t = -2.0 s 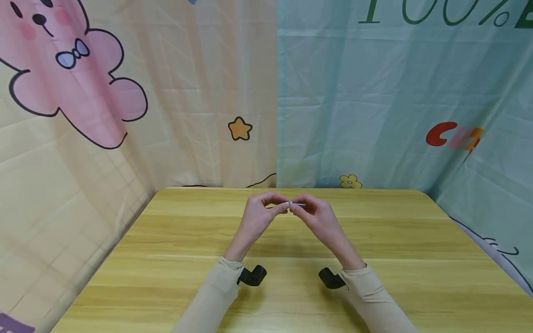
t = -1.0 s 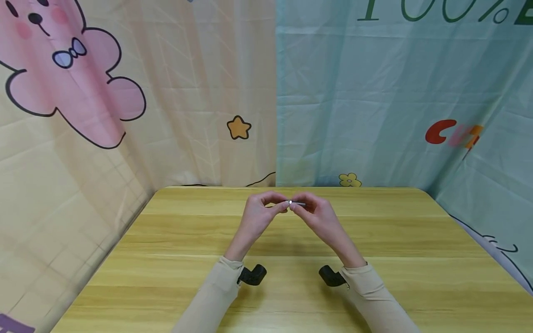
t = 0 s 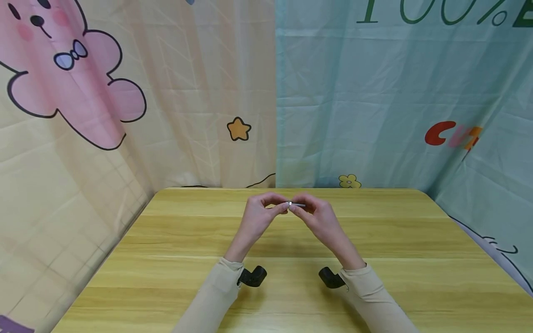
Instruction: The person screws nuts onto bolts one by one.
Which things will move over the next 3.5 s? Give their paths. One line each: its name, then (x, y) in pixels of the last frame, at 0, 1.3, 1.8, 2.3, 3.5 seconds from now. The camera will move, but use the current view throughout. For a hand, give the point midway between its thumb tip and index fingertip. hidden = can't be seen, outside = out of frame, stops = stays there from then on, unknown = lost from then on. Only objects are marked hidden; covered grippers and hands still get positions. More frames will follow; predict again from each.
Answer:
silver metal bolt: (296, 204) (296, 203) (292, 201) (290, 202) (284, 210)
small silver hex nut: (290, 203) (288, 202) (286, 201) (284, 202) (279, 210)
left hand: (288, 204) (287, 203) (284, 202) (283, 202) (277, 212)

